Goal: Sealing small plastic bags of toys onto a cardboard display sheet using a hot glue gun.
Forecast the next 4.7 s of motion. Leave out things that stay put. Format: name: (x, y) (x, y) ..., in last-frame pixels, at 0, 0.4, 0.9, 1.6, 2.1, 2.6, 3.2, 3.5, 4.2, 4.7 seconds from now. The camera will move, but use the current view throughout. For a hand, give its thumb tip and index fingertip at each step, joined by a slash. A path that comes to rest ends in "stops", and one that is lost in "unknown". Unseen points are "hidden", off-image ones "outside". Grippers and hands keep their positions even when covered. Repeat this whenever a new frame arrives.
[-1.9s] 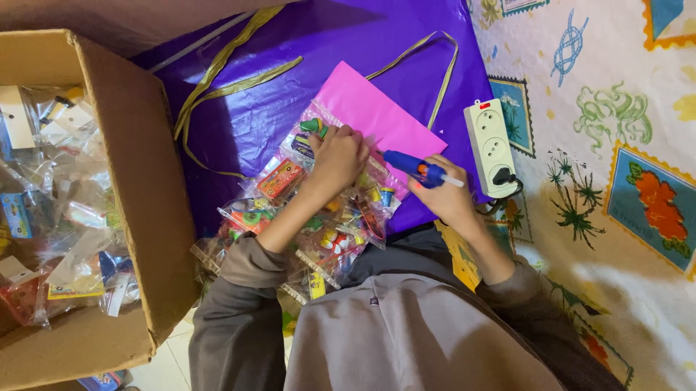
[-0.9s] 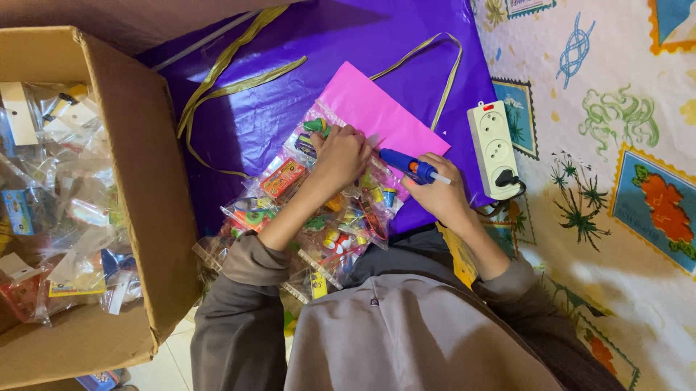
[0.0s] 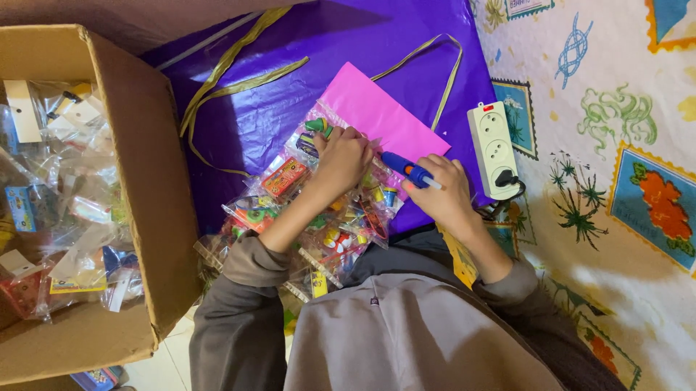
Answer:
blue hot glue gun: (410, 169) (428, 165) (438, 170) (438, 170) (434, 181) (417, 175) (415, 173) (416, 173) (417, 174) (430, 181)
left hand: (372, 148)/(366, 152) (375, 160)/(367, 158) (377, 164)/(371, 154) (375, 165)/(372, 147) (376, 162)/(370, 159) (371, 154)/(368, 155) (371, 156)/(369, 154) (372, 156)/(370, 155) (376, 160)/(373, 157) (377, 165)/(377, 159)
right hand: (405, 180)/(415, 177) (424, 178)/(431, 175) (424, 180)/(443, 166) (430, 178)/(439, 186) (422, 186)/(438, 191) (405, 183)/(419, 181) (404, 181)/(418, 181) (406, 181)/(420, 181) (407, 186)/(422, 183) (420, 189)/(432, 183)

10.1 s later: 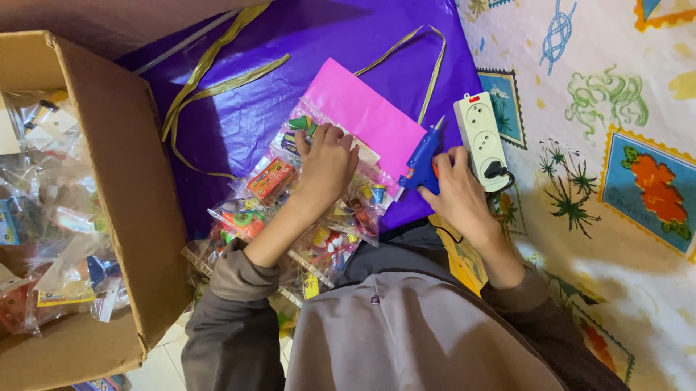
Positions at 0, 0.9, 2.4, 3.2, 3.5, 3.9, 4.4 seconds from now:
blue hot glue gun: (425, 161) (438, 173) stops
left hand: (357, 149)/(350, 141) (356, 157)/(351, 140) (359, 156)/(355, 141) (361, 157)/(356, 140) (360, 157)/(355, 141) (361, 158)/(356, 138) (379, 145)/(380, 137)
right hand: (425, 188)/(438, 165) (388, 175)/(368, 148) (392, 162)/(391, 151) (391, 163)/(379, 155) (384, 156)/(384, 159) (398, 156)/(392, 154) (419, 167)/(424, 168)

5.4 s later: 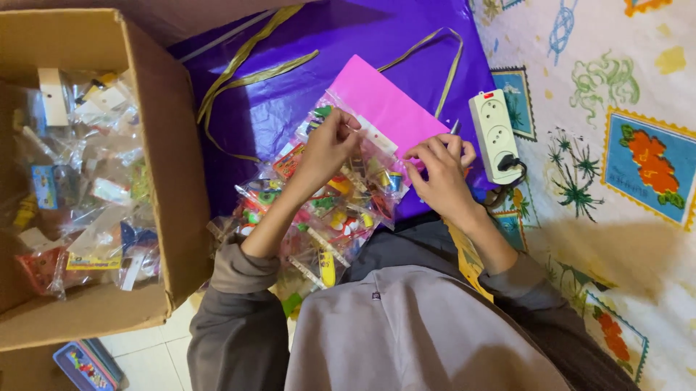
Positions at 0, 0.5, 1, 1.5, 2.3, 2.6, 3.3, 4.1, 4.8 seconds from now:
clear bag with small pink and white toy: hidden hidden hidden hidden (93, 152) (105, 157) outside (200, 195) (227, 239)
left hand: (358, 139)/(357, 129) (269, 187)/(264, 186) (73, 289)/(78, 288) (96, 285)/(115, 300) (88, 292)/(106, 304) (81, 290)/(103, 302) (42, 312)/(46, 296) (194, 224)/(188, 189) (215, 245)/(208, 233)
right hand: (406, 163)/(406, 160) (344, 163)/(341, 161) (195, 212)/(189, 210) (115, 213)/(86, 204) (126, 187)/(115, 180) (145, 184)/(138, 176) (16, 259)/outside (227, 197)/(206, 158) (250, 246)/(235, 226)

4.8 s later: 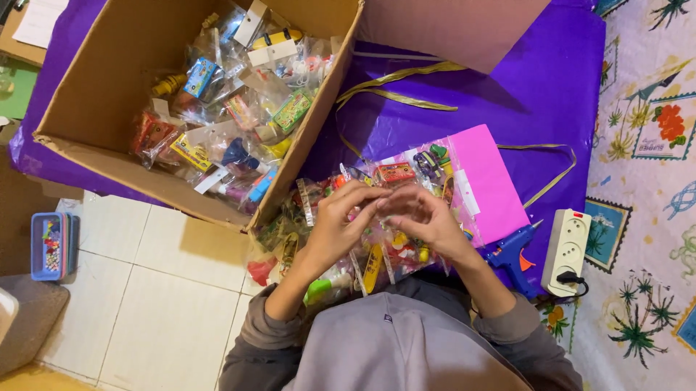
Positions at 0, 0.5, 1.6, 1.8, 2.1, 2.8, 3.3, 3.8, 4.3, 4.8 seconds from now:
blue hot glue gun: (513, 252) (513, 252) (513, 252) (513, 252) (513, 252) (505, 252) (524, 253) (504, 238) (499, 235) (496, 233)
clear bag with small pink and white toy: (386, 206) (377, 234) (384, 266) (380, 267) (397, 290) (419, 288) (442, 260) (452, 220) (448, 224) (448, 224)
left hand: (386, 204)/(391, 193) (371, 241)/(372, 235) (391, 282)/(382, 255) (388, 277)/(364, 230) (397, 280)/(401, 276) (425, 272)/(427, 260) (456, 250)/(450, 235) (469, 200)/(471, 191) (462, 207)/(460, 199) (461, 207)/(460, 200)
right hand: (388, 223)/(386, 200) (379, 250)/(381, 224) (386, 284)/(389, 261) (383, 291)/(384, 273) (399, 319)/(399, 286) (513, 281)/(535, 265) (529, 271)/(536, 263) (508, 253)/(521, 251) (501, 251)/(517, 245) (500, 248)/(515, 243)

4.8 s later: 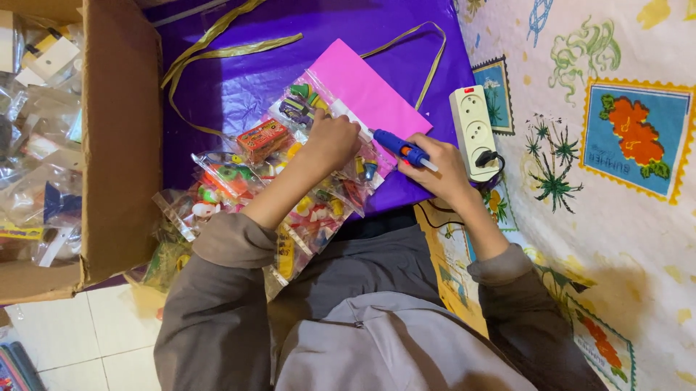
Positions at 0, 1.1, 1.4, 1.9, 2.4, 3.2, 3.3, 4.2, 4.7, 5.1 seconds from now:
clear bag with small pink and white toy: (351, 165) (350, 165) (351, 165) (351, 164) (351, 164) (352, 159) (355, 152) (372, 163) stops
left hand: (353, 142)/(352, 136) (356, 141)/(352, 134) (356, 142)/(352, 135) (356, 141)/(353, 135) (355, 141)/(353, 134) (353, 137)/(358, 127) (354, 129)/(355, 114) (364, 139)/(370, 125) (364, 134)/(366, 133) (365, 134)/(363, 132)
right hand: (396, 163)/(407, 150) (395, 163)/(406, 151) (396, 163)/(410, 154) (398, 162)/(414, 156) (398, 162)/(416, 157) (411, 173)/(419, 156) (412, 173)/(419, 155) (397, 156)/(410, 146) stops

